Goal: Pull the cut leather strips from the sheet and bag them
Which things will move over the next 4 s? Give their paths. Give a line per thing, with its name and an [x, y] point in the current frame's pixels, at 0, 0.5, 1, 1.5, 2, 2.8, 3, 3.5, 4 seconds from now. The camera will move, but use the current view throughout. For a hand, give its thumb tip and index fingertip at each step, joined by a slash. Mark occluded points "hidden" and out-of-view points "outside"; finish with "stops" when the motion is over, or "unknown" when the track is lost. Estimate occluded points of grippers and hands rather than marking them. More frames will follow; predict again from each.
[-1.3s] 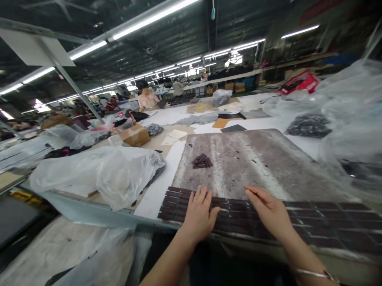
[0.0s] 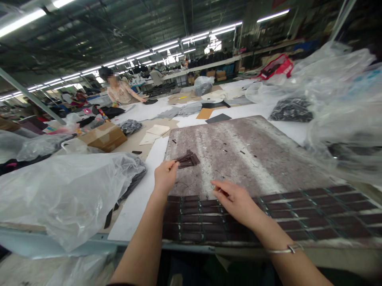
dark brown leather strip: [181, 160] [206, 193] [203, 197] [205, 197] [207, 198] [207, 197] [207, 197] [207, 197] hidden
dark brown leather strip: hidden hidden hidden hidden hidden hidden [179, 161] [186, 160] [220, 186]
left hand: [177, 164]/[179, 164] [195, 189]/[199, 186] [192, 196]/[194, 197] [196, 197]/[201, 202] [194, 202]/[200, 205] [177, 160]/[178, 158] [174, 161]/[176, 162] [183, 164]/[184, 165] [217, 196]/[218, 197]
right hand: [216, 192]/[210, 184] [214, 193]/[210, 190] [211, 195]/[207, 195] [210, 196]/[206, 197] [221, 200]/[212, 200] [219, 202]/[214, 204] [219, 202]/[214, 205] [219, 190]/[213, 187] [223, 184]/[221, 187]

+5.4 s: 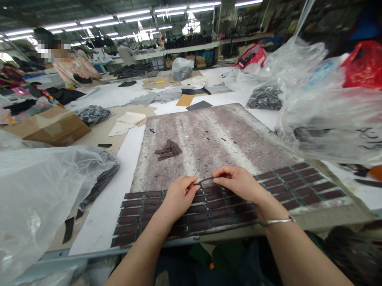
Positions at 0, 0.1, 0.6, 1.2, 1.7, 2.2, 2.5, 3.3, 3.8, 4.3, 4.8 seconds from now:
left hand: [197, 187]/[200, 181] [199, 186]/[199, 178] [196, 182]/[198, 180] [197, 183]/[199, 183] [195, 187]/[201, 188] [194, 193]/[204, 186] stops
right hand: [216, 180]/[214, 180] [216, 181]/[216, 180] [214, 182]/[209, 169] [217, 176]/[214, 177] [217, 177]/[214, 179] [217, 177]/[213, 179] [218, 178]/[215, 180] [222, 181]/[216, 181] [217, 180]/[214, 181] [216, 180]/[215, 183] [218, 185]/[214, 188]

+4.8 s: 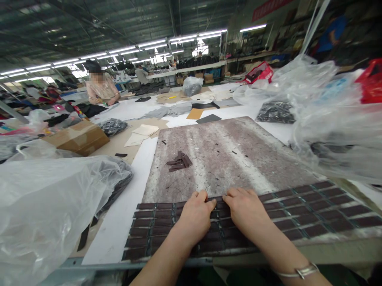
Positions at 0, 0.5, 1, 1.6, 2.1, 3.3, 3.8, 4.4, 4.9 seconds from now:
dark brown leather strip: hidden hidden [175, 162] [202, 175] [239, 193] [239, 195] stops
left hand: [206, 209]/[217, 203] [175, 163]/[177, 160] [173, 164]/[174, 166] [203, 179]/[201, 179] [225, 196]/[230, 195] [224, 205]/[233, 197] [225, 205]/[234, 197] [229, 208]/[236, 197] [178, 170]/[179, 165]
right hand: [231, 201]/[227, 204] [232, 203]/[227, 207] [232, 203]/[228, 207] [236, 191]/[228, 188] [248, 188]/[244, 189] [247, 189]/[245, 192] [255, 190]/[247, 190] [259, 202]/[249, 199] [258, 200]/[250, 201]

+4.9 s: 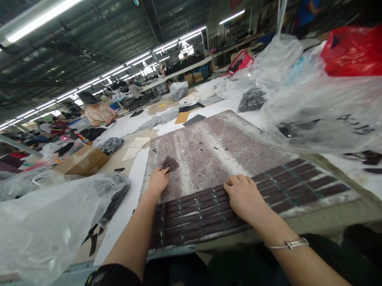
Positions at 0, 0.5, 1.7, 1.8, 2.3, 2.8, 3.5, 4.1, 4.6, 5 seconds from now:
dark brown leather strip: hidden [167, 168] [239, 177] [238, 178] [235, 179] [237, 180] [238, 180] [234, 182] stops
left hand: [165, 173]/[167, 169] [166, 173]/[167, 172] [221, 183]/[228, 182] [222, 185]/[230, 184] [221, 187]/[232, 184] [222, 190]/[234, 183] [225, 192]/[234, 183] [203, 177]/[208, 170] [164, 173]/[165, 174] [163, 174]/[163, 174]
right hand: [230, 188]/[226, 191] [232, 189]/[226, 191] [251, 170]/[246, 171] [250, 171]/[246, 172] [245, 171]/[240, 173] [246, 173]/[243, 173] [247, 175]/[245, 178] [244, 185]/[241, 188] stops

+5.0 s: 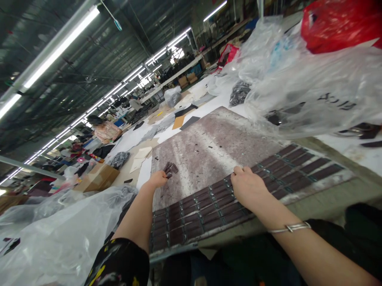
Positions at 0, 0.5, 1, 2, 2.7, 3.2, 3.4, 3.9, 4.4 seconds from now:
dark brown leather strip: [168, 175] [189, 175] [231, 168] [245, 165] stops
left hand: [165, 180]/[165, 180] [187, 179]/[188, 179] [224, 177]/[226, 169] [231, 177]/[240, 171] [236, 178]/[243, 170] [243, 182]/[248, 171] [233, 177]/[238, 169] [177, 171]/[174, 171] unknown
right hand: [238, 181]/[235, 183] [237, 179]/[235, 182] [240, 166]/[235, 165] [255, 158]/[250, 159] [257, 168]/[253, 170] [259, 172]/[251, 172] [258, 172]/[252, 173] [256, 171]/[251, 173] [257, 164]/[251, 167]

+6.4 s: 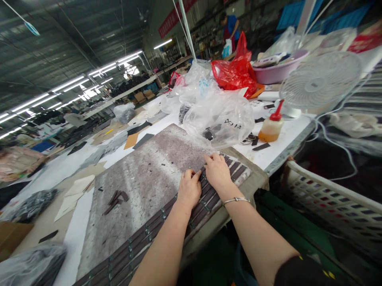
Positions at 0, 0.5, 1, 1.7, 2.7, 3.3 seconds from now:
left hand: [196, 181]/[201, 171] [197, 181]/[202, 171] [194, 180]/[199, 171] [119, 198]/[123, 199] [211, 167]/[211, 161] [211, 168]/[211, 162]
right hand: [207, 165]/[206, 158] [210, 169]/[208, 168] [205, 172]/[202, 171] [207, 172]/[201, 171] [224, 148]/[224, 146] [218, 150]/[217, 148]

